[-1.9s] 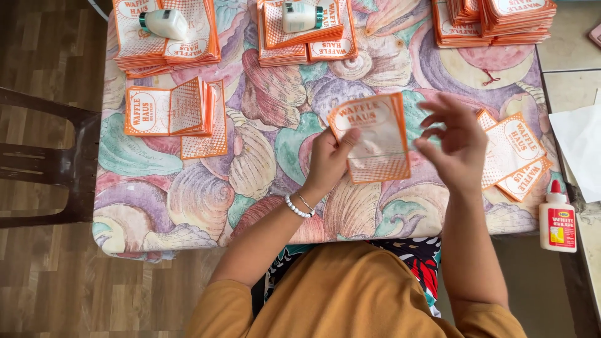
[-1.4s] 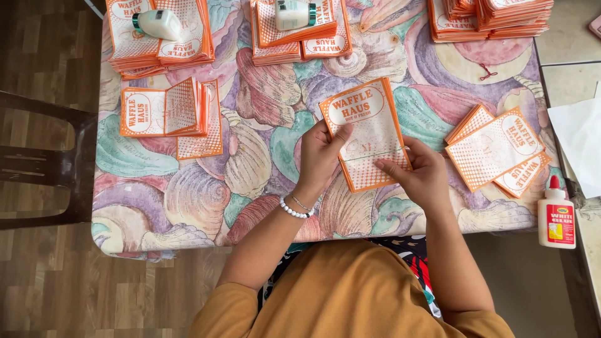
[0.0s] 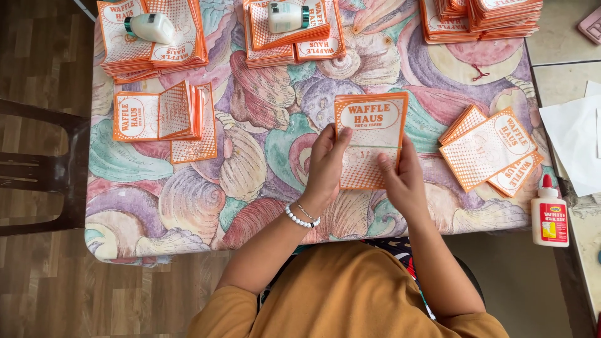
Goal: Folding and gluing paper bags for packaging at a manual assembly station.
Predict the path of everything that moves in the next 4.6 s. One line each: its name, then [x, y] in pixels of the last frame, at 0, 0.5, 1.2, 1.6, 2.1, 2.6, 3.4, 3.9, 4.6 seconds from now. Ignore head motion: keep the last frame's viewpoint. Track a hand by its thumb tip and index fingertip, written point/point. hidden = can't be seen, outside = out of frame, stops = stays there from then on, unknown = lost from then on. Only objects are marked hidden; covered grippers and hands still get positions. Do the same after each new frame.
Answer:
banded bundle of orange paper bags: [370, 139] [389, 28] [385, 41] stops
thick stack of orange paper bags: [488, 150] [488, 150] [489, 156] [488, 150] [490, 127] [392, 108] [337, 93] [337, 92] [338, 89]
left hand: [349, 130]/[351, 130] [330, 111]/[322, 105] [491, 133]/[492, 117] [462, 140]/[481, 116] [444, 120]/[457, 112] [366, 123]/[355, 92] [306, 121]/[305, 106] [308, 124]/[318, 76] [307, 119]/[325, 66]
right hand: [384, 152]/[388, 134] [402, 31]/[414, 33] [507, 135]/[514, 124] [527, 135]/[535, 124] [500, 128]/[551, 85] [406, 133]/[421, 104] [363, 92]/[364, 94] [396, 94]/[374, 74] [400, 95]/[389, 66]

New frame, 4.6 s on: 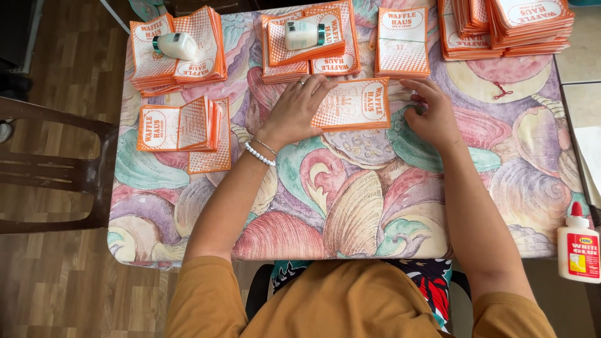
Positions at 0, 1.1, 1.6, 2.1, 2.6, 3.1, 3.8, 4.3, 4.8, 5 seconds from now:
small handful of orange paper bags: hidden [375, 188] [364, 191] [350, 189] [339, 184] [270, 186] [232, 198] [269, 148] [325, 103] [325, 105]
Waffle Haus paper bag: hidden [394, 165] [457, 183] [478, 195] stops
Waffle Haus paper bag: hidden hidden [371, 196] [356, 197] [355, 196] [359, 188] [357, 189] [367, 196] stops
Waffle Haus paper bag: hidden hidden hidden hidden hidden [328, 197] [316, 199] stops
Waffle Haus paper bag: hidden hidden hidden hidden hidden [289, 204] [262, 209] stops
left hand: [318, 133]/[337, 82] [356, 195]/[359, 201] [355, 201]/[349, 210] [340, 200]/[327, 209] [331, 195]/[324, 211] [269, 200]/[260, 210] [224, 206]/[219, 214] [249, 139]/[232, 135] [364, 137]/[368, 114] [302, 206]/[308, 171]
right hand: [413, 111]/[403, 82] [402, 190]/[401, 182] [457, 199]/[462, 187] [499, 200]/[532, 178] [347, 217]/[359, 185] [333, 224]/[341, 192] [352, 213]/[356, 190] [408, 217]/[416, 190] [484, 216]/[496, 200] [471, 223]/[490, 203]

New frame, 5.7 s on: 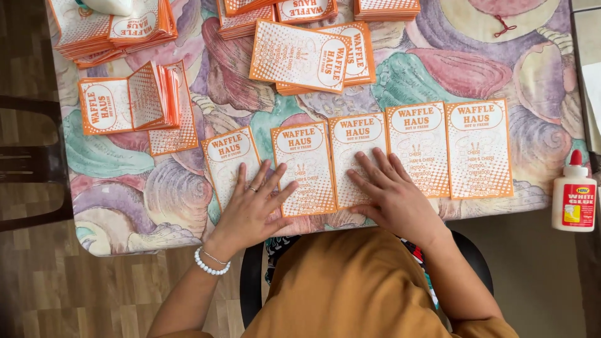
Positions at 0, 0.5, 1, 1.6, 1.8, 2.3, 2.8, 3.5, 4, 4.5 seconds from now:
white glue bottle with red tip: [574, 198] [574, 198] [574, 198] [574, 198] [574, 198] [584, 200] [548, 206] [497, 214] [501, 220] [512, 218]
left hand: [295, 225]/[299, 183] [351, 236]/[362, 200] [406, 234]/[417, 188] [410, 212]/[422, 185] [419, 222]/[425, 195] [413, 225]/[424, 201] [413, 223]/[426, 205] [406, 222]/[420, 204] stops
right hand: [349, 211]/[348, 174] [483, 187]/[517, 176] [474, 182]/[488, 175] [486, 206]/[502, 165] [496, 199]/[509, 174] [577, 207]/[598, 197] outside [481, 206]/[509, 213] [486, 210]/[514, 222] [500, 207]/[527, 219]

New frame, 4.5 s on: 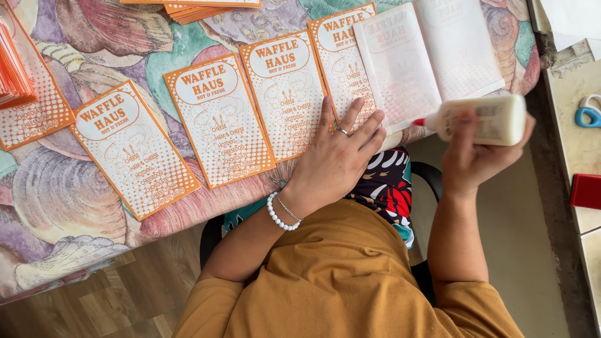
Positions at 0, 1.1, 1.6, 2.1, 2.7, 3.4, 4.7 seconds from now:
Waffle Haus paper bag: [429, 59] [429, 59] [430, 59] [409, 64] stops
white glue bottle with red tip: [479, 121] [516, 113] [596, 146] [585, 145] [454, 130] [466, 131] [535, 106]
left hand: [368, 156]/[383, 132] [376, 152]/[390, 129] [390, 83]/[424, 73] [389, 104]/[403, 86] [386, 130]/[389, 110] stops
right hand: [469, 109]/[498, 115] [507, 101]/[529, 110] outside [593, 138]/[591, 134] [432, 123]/[461, 114] [447, 119]/[477, 124] [525, 93]/[585, 101]

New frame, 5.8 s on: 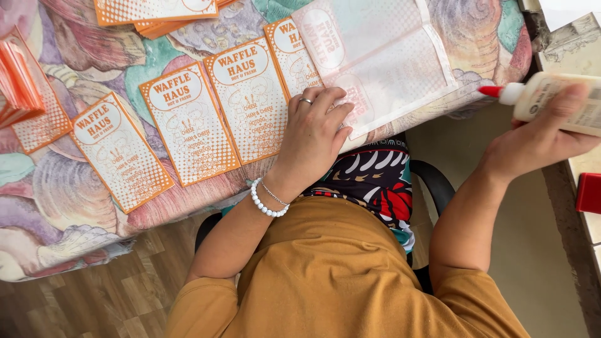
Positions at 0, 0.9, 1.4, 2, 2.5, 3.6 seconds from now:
Waffle Haus paper bag: [376, 56] [376, 56] [383, 51] [399, 84] [385, 92] [379, 172]
white glue bottle with red tip: [559, 101] [538, 93] [518, 81] [506, 64] stops
left hand: [349, 129]/[352, 109] [352, 127]/[353, 109] [352, 61]/outside [404, 87]/[387, 69] [382, 70]/[381, 50] [344, 158]/[343, 150]
right hand: [578, 93]/outside [533, 80]/[592, 90] [524, 95]/[575, 99] [526, 134]/[577, 122] [504, 157]/[580, 148] [426, 151]/[548, 114]

